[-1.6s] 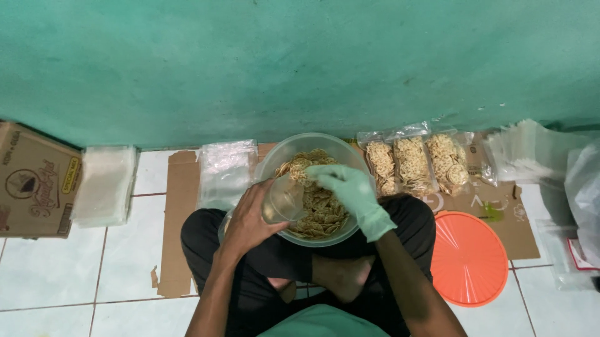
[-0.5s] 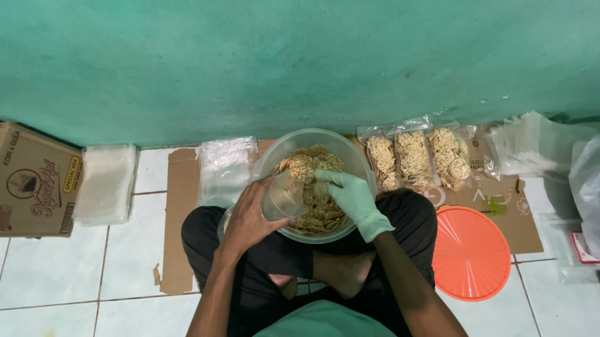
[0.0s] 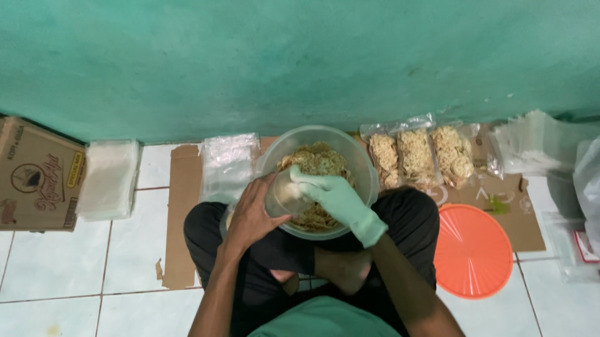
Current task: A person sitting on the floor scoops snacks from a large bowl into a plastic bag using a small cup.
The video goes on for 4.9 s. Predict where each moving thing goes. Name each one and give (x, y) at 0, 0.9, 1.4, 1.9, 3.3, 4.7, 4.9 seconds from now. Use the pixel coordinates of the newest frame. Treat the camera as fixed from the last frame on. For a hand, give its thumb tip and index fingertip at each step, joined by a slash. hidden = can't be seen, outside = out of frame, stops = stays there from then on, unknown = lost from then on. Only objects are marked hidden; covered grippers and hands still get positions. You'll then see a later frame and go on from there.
clear plastic bag: (279, 197) (265, 200) (253, 193) (272, 194) stops
left hand: (291, 217)/(276, 175) (286, 215)/(259, 168) (270, 203)/(253, 163) (282, 209)/(270, 168) stops
right hand: (305, 179)/(301, 172) (318, 216)/(323, 209) (318, 203)/(324, 204) (318, 194)/(320, 189) (306, 226)/(306, 218) (315, 175)/(310, 158) (306, 178)/(303, 163)

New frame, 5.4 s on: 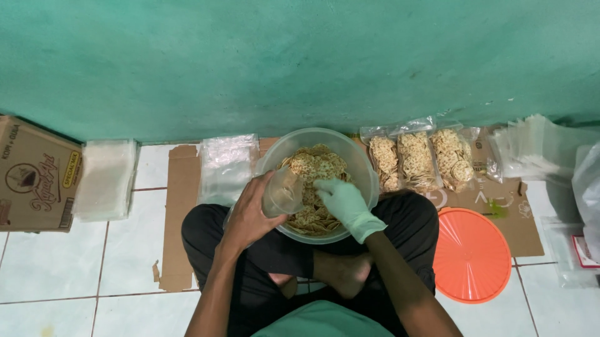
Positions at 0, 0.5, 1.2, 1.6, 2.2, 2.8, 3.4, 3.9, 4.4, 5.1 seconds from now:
round tempeh chip: hidden hidden hidden hidden hidden hidden hidden (323, 176) (298, 186) hidden
right hand: (319, 195)/(316, 185) (312, 225)/(306, 215) (316, 201)/(311, 192) (322, 188)/(317, 176) (311, 188)/(297, 173) (320, 195)/(317, 171) (321, 180)/(317, 172) (331, 181)/(329, 176) (310, 188)/(305, 182) (322, 203)/(316, 182)

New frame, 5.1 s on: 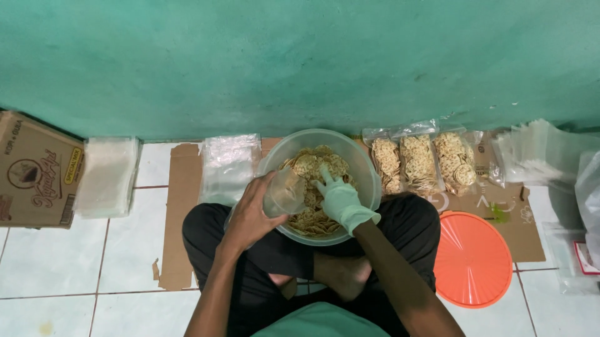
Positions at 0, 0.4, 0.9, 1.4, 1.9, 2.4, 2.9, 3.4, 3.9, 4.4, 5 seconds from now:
right hand: (323, 202)/(317, 181) (323, 199)/(321, 179) (324, 175)/(322, 159) (315, 176)/(310, 169) (333, 218)/(336, 210) (328, 207)/(336, 210) (327, 190)/(329, 182) (308, 178)/(306, 166) (321, 196)/(318, 199) (322, 185)/(317, 182) (319, 182)/(317, 179)

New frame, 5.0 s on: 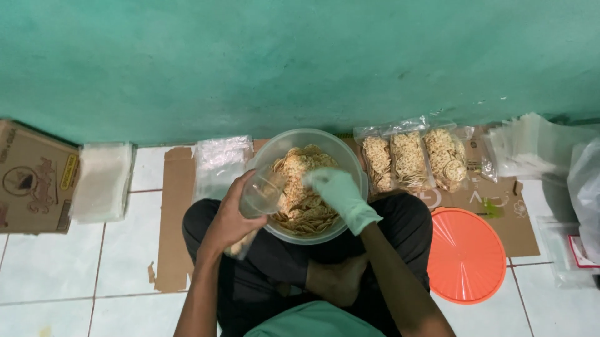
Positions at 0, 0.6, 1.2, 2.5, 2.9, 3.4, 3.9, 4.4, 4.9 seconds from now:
left hand: (271, 214)/(258, 169) (269, 213)/(255, 169) (271, 209)/(255, 166) (271, 219)/(251, 177) (274, 225)/(257, 179) (268, 222)/(255, 177) stops
right hand: (305, 181)/(304, 178) (283, 197)/(275, 174) (300, 201)/(298, 186) (300, 177)/(305, 170) (281, 187)/(283, 184) (308, 184)/(305, 177) (304, 184)/(301, 181) (304, 205)/(303, 198) (306, 182)/(305, 177)

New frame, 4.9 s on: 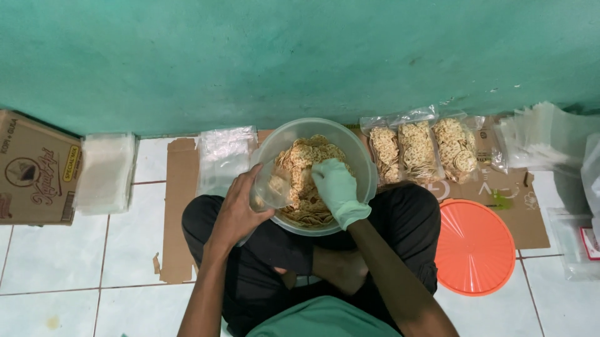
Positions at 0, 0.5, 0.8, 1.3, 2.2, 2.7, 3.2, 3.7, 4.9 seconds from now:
right hand: (313, 171)/(311, 166) (292, 172)/(293, 163) (307, 169)/(305, 163) (316, 192)/(309, 181) (307, 165)/(306, 151) (300, 165)/(301, 158) (301, 214)/(303, 204) (302, 210)/(304, 207) (310, 165)/(307, 155)

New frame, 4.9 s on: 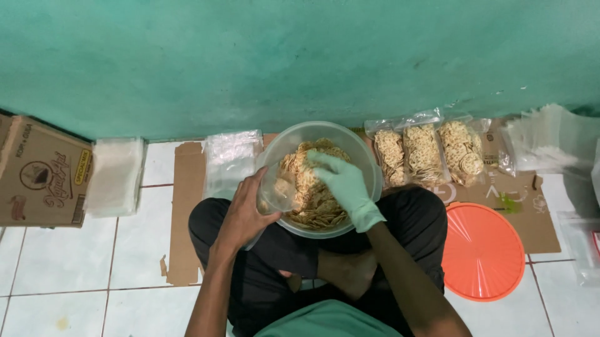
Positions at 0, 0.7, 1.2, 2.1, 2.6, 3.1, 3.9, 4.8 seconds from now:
clear plastic bag: (274, 194) (271, 193) (267, 204) (270, 198) (271, 199) (273, 196) stops
small stack of round tempeh chips: hidden hidden hidden hidden hidden (313, 186) (291, 186) (274, 198)
left hand: (283, 209)/(267, 165) (281, 208)/(265, 166) (278, 223)/(267, 169) (281, 220)/(257, 168) (275, 217)/(268, 174) (287, 217)/(269, 170) (288, 212)/(274, 168) (288, 214)/(281, 172)
right hand: (313, 169)/(311, 159) (304, 166)/(301, 159) (318, 193)/(321, 189) (308, 201)/(320, 189) (319, 196)/(329, 195) (311, 186)/(314, 178) (292, 180)/(296, 175) (270, 202)/(266, 194)

